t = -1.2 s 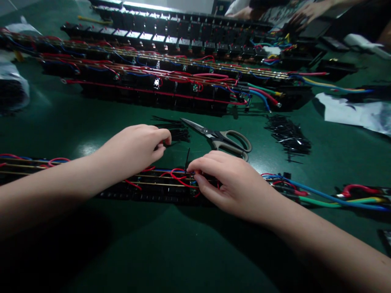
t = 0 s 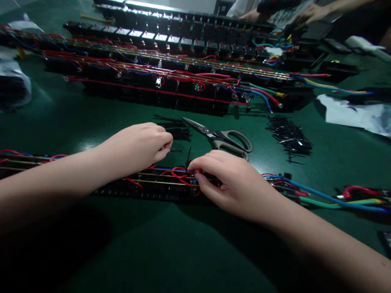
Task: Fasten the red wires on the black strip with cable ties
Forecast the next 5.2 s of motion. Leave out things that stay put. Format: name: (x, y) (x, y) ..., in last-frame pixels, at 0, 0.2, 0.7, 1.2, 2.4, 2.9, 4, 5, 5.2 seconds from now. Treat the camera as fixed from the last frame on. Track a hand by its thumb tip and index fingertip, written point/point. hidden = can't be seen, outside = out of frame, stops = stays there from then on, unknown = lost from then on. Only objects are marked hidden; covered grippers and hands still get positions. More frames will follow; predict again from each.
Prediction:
black cable tie: (175, 151) (175, 152) (175, 152) (174, 152) (190, 152) (192, 158) hidden hidden hidden
short black cable tie piece: (188, 158) (188, 158) (188, 158) (188, 158) (188, 158) (188, 158) (199, 165) (286, 134) (308, 151)
left hand: (168, 147)/(164, 151) (167, 147)/(163, 151) (172, 143)/(167, 148) (170, 148)/(167, 151) (183, 154)/(177, 146) (187, 165)/(182, 158) (195, 172)/(186, 164) (194, 164)/(188, 158) (195, 165)/(188, 159)
right hand: (198, 175)/(189, 175) (198, 174)/(189, 174) (197, 174)/(188, 176) (198, 173)/(188, 175) (199, 173)/(190, 172) (196, 170)/(191, 171) (198, 170)/(194, 173) (279, 129)/(283, 132) (303, 145)/(314, 151)

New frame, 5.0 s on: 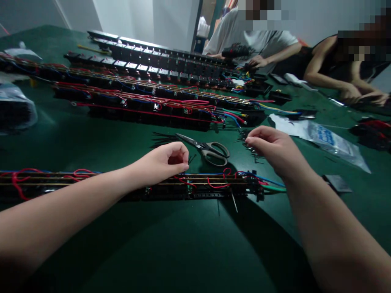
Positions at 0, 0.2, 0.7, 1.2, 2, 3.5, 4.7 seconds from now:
black cable tie: hidden hidden hidden hidden (192, 165) (200, 161) (196, 165)
short black cable tie piece: (247, 143) (264, 154) (256, 159) (257, 162) stops
left hand: (190, 167)/(185, 163) (191, 168)/(185, 164) (192, 170)/(185, 165) (193, 172)/(185, 159) (190, 171)/(187, 166) (192, 173)/(187, 173) (192, 173)/(188, 173)
right hand: (243, 140)/(246, 142) (261, 150)/(267, 154) (257, 154)/(259, 157) (201, 154)/(209, 161) (195, 162)/(196, 163) (204, 151)/(209, 152) (195, 164)/(198, 164)

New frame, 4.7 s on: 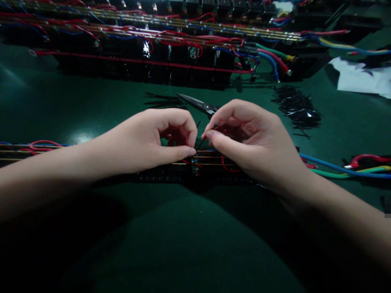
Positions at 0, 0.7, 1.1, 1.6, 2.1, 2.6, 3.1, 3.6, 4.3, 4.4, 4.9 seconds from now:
black cable tie: (205, 138) (205, 139) (201, 145) (200, 141) (199, 141) (198, 142) (198, 141) (200, 139) hidden hidden hidden
left hand: (199, 150)/(192, 150) (192, 149)/(191, 150) (192, 150)/(191, 150) (192, 173)/(196, 182) (196, 169)/(193, 176) (193, 174)/(189, 181) (191, 173)/(188, 181) (195, 170)/(191, 178) stops
right hand: (205, 135)/(209, 135) (204, 134)/(214, 118) (203, 141)/(202, 134) (203, 142)/(200, 138) (201, 143)/(200, 139) (203, 143)/(200, 141) stops

